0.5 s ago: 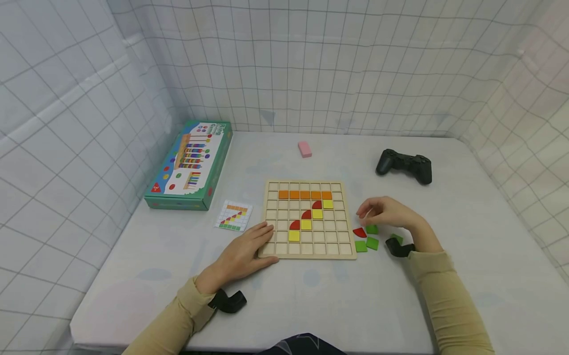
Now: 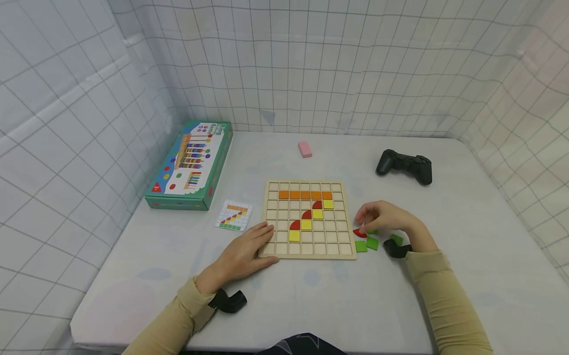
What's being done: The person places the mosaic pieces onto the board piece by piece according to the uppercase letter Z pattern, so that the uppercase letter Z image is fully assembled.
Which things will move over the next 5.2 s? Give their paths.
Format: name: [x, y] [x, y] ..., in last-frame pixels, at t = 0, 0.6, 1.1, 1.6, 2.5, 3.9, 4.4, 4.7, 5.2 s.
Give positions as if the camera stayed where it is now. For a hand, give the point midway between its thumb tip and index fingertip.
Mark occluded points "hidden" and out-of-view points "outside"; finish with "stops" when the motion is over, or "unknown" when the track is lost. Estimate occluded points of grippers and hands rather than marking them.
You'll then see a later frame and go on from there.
red quarter-circle tile: [359, 233] [358, 232] [361, 226] [344, 218] [282, 236] stops
right hand: [350, 227] [349, 232] [350, 230] [331, 219] [274, 231] [351, 213] [365, 214] stops

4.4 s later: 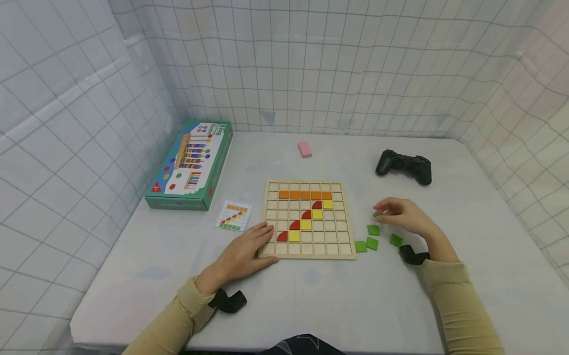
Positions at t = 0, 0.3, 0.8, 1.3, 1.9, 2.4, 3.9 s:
green square tile: [378, 214] [378, 214] [379, 214] [379, 217] [372, 219] [320, 233] [281, 248]
right hand: [364, 214] [368, 213] [369, 214] [369, 216] [361, 220] [311, 232] [291, 239]

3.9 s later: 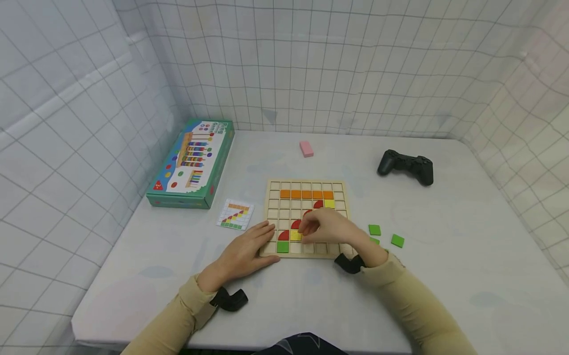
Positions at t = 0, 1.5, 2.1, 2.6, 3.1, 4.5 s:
green square tile: [374, 230] [374, 230] [374, 230] [375, 229] [375, 229] [302, 241]
right hand: [293, 238] [367, 223] [368, 226] [368, 229] [366, 230] [295, 239]

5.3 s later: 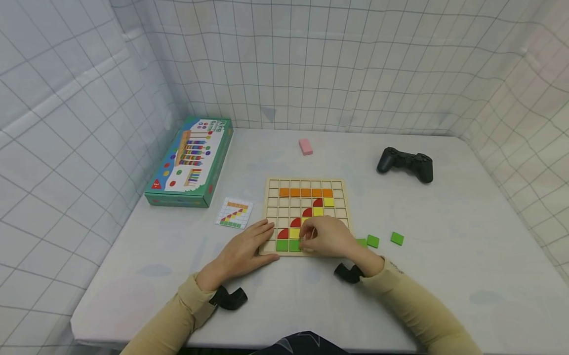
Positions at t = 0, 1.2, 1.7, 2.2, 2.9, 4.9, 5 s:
green square tile: [397, 238] [397, 238] [397, 238] [397, 238] [396, 238] [349, 225] [338, 227]
right hand: [292, 242] [362, 223] [372, 224] [379, 228] [381, 231] [341, 225] [331, 226]

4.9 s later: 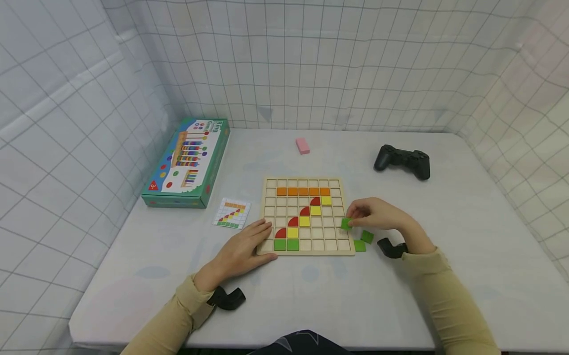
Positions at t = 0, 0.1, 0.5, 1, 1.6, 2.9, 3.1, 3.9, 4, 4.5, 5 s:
green square tile: [346, 224] [335, 226] [307, 240] [305, 245] stops
right hand: [339, 223] [328, 225] [302, 236] [299, 242] [334, 231] [363, 222] [362, 226] [358, 233] stops

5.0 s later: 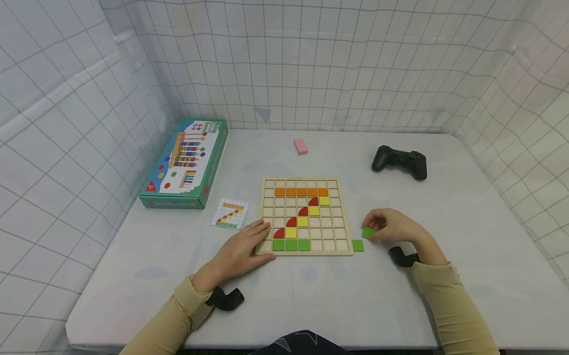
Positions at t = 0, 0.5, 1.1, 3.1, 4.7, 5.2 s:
green square tile: [368, 233] [355, 227] [321, 237] [317, 245] stops
green square tile: [357, 246] [357, 246] [357, 246] [357, 246] [357, 244] [368, 251]
right hand: [358, 233] [347, 228] [314, 235] [350, 229] [348, 243] [360, 251]

